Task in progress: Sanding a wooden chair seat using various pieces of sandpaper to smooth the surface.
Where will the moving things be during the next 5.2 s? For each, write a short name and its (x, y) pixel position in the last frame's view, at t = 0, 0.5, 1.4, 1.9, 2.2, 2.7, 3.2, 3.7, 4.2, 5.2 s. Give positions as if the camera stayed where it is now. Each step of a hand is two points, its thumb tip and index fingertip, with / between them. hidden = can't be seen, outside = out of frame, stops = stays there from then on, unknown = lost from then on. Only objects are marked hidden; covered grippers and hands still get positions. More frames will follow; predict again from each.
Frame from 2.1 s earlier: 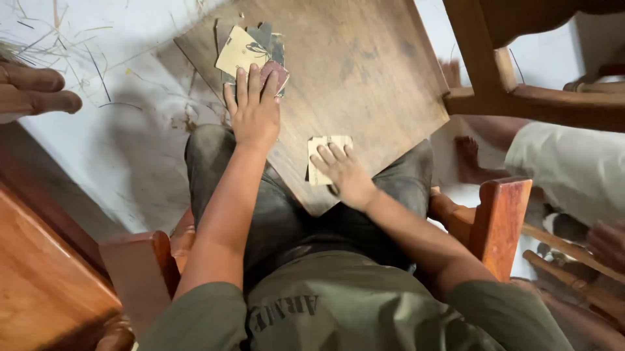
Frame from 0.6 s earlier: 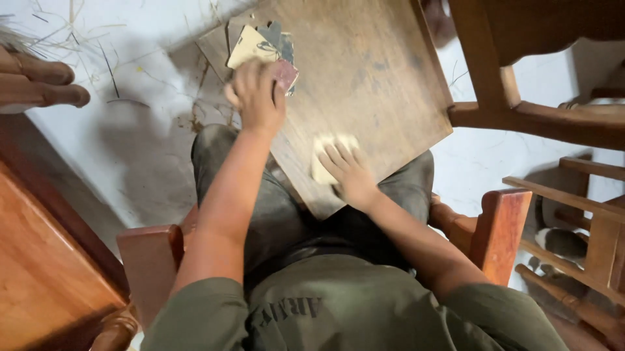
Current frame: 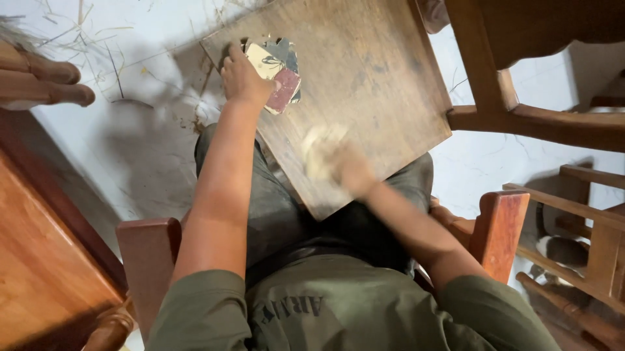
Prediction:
folded cream sandpaper: (324, 151) (318, 178) (264, 101) (265, 111) (249, 80) (244, 53) (234, 66) (264, 93) (300, 135) (279, 54)
stack of assorted sandpaper pieces: (271, 73) (339, 33) (348, 30) stops
left hand: (280, 83)/(233, 48) (337, 30)/outside (317, 178)/(260, 149) (313, 181)/(263, 149) (311, 180)/(260, 150) (308, 182)/(262, 152) (310, 178)/(262, 149) (313, 180)/(261, 147) (311, 179)/(264, 148) (310, 179)/(257, 148)
right hand: (329, 171)/(319, 145) (325, 198)/(306, 176) (261, 128)/(247, 99) (265, 143)/(247, 107) (258, 108)/(236, 76) (241, 84)/(231, 47) (235, 95)/(213, 60) (269, 118)/(248, 89) (305, 160)/(288, 132) (277, 80)/(267, 45)

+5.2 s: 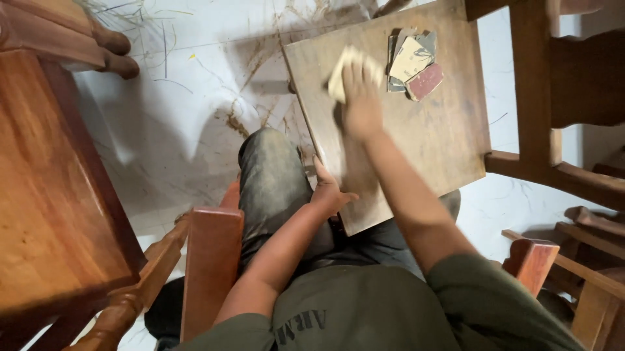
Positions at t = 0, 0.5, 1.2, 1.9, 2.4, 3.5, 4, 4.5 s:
folded cream sandpaper: (354, 75) (347, 89) (331, 135) (349, 157) (360, 198) (348, 157) (351, 97) (354, 99)
left hand: (357, 196)/(311, 156) (356, 194)/(312, 155) (346, 202)/(338, 161) (357, 198)/(309, 158) (293, 134)/(288, 126) (306, 104)/(305, 84) (316, 104)/(316, 82) (312, 108)/(315, 89)
right hand: (345, 97)/(346, 65) (336, 118)/(337, 81) (325, 159)/(313, 123) (351, 184)/(333, 150) (363, 224)/(345, 192) (335, 184)/(333, 148) (341, 121)/(337, 87) (343, 120)/(340, 87)

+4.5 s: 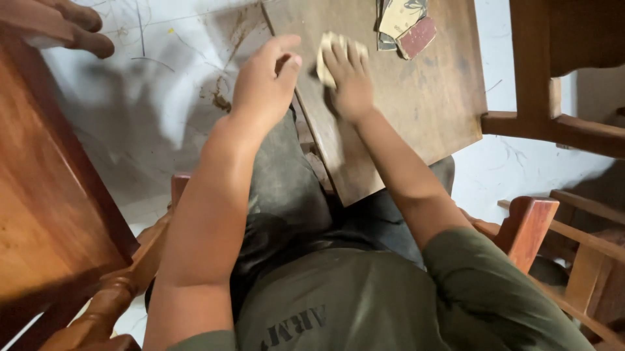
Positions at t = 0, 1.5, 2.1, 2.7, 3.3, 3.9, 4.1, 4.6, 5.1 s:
folded cream sandpaper: (342, 59) (354, 183) (349, 166) (353, 182) (361, 192) (348, 192) (324, 126) (361, 150) (382, 172)
left hand: (295, 58)/(297, 39) (294, 55)/(298, 34) (291, 53)/(299, 34) (289, 55)/(294, 36) (296, 61)/(298, 43) (304, 62)/(306, 45) (304, 65)/(308, 48) (312, 70)/(312, 52) (341, 121)/(337, 96)
right hand: (332, 84)/(326, 47) (356, 207)/(339, 177) (331, 190)/(336, 156) (349, 204)/(337, 180) (360, 212)/(348, 188) (353, 209)/(333, 191) (313, 151)/(306, 117) (355, 172)/(346, 145) (375, 193)/(371, 164)

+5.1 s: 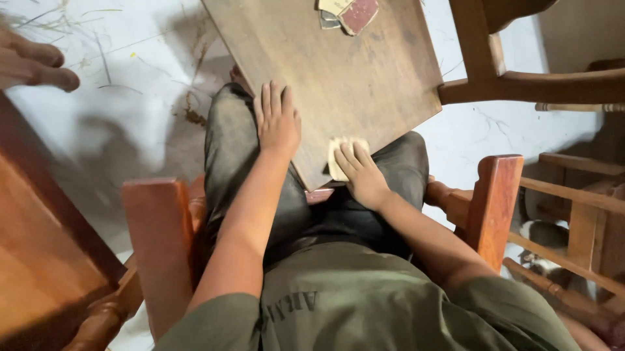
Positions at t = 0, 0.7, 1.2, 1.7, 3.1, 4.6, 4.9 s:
folded cream sandpaper: (349, 158) (350, 150) (337, 149) (331, 123) (424, 85) outside (357, 50)
left hand: (296, 113)/(287, 89) (298, 109)/(290, 83) (298, 109)/(291, 85) (299, 108)/(293, 83) (328, 82)/(305, 39) (274, 29)/outside (273, 25)/outside
right hand: (346, 180)/(335, 151) (338, 177)/(339, 142) (329, 171)/(323, 141) (327, 144)/(328, 114) (406, 93)/(416, 69) outside (344, 70)/(338, 44)

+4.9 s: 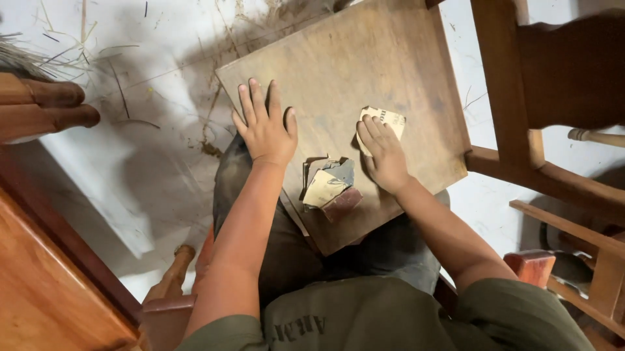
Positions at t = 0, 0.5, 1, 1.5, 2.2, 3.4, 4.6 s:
folded cream sandpaper: (380, 131) (366, 111) (341, 60) (345, 32) (368, 73) (370, 130) (422, 126)
right hand: (365, 149)/(360, 124) (347, 129)/(340, 103) (320, 85)/(317, 53) (328, 55)/(329, 17) (355, 92)/(352, 66) (358, 156)/(358, 121) (405, 132)/(413, 110)

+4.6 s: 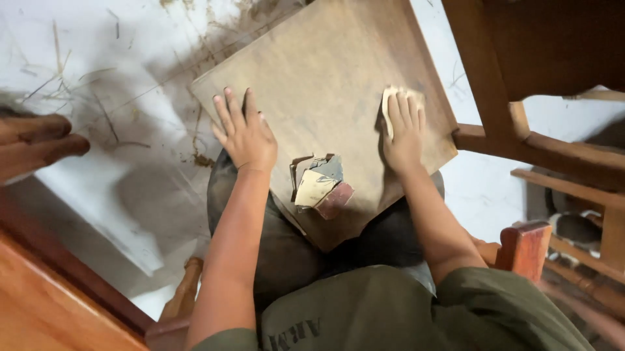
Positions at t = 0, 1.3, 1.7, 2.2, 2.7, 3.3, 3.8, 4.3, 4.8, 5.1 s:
folded cream sandpaper: (402, 111) (434, 105) (440, 108) (410, 22) (413, 27) (408, 18) (385, 36) (394, 28) (411, 80) outside
right hand: (386, 120)/(392, 96) (415, 106)/(432, 81) (421, 117)/(438, 89) (389, 19)/(407, 1) (390, 22)/(381, 21) (400, 21)/(388, 11) (375, 56)/(371, 48) (372, 43)/(391, 15) (396, 96)/(398, 77) (356, 11)/outside

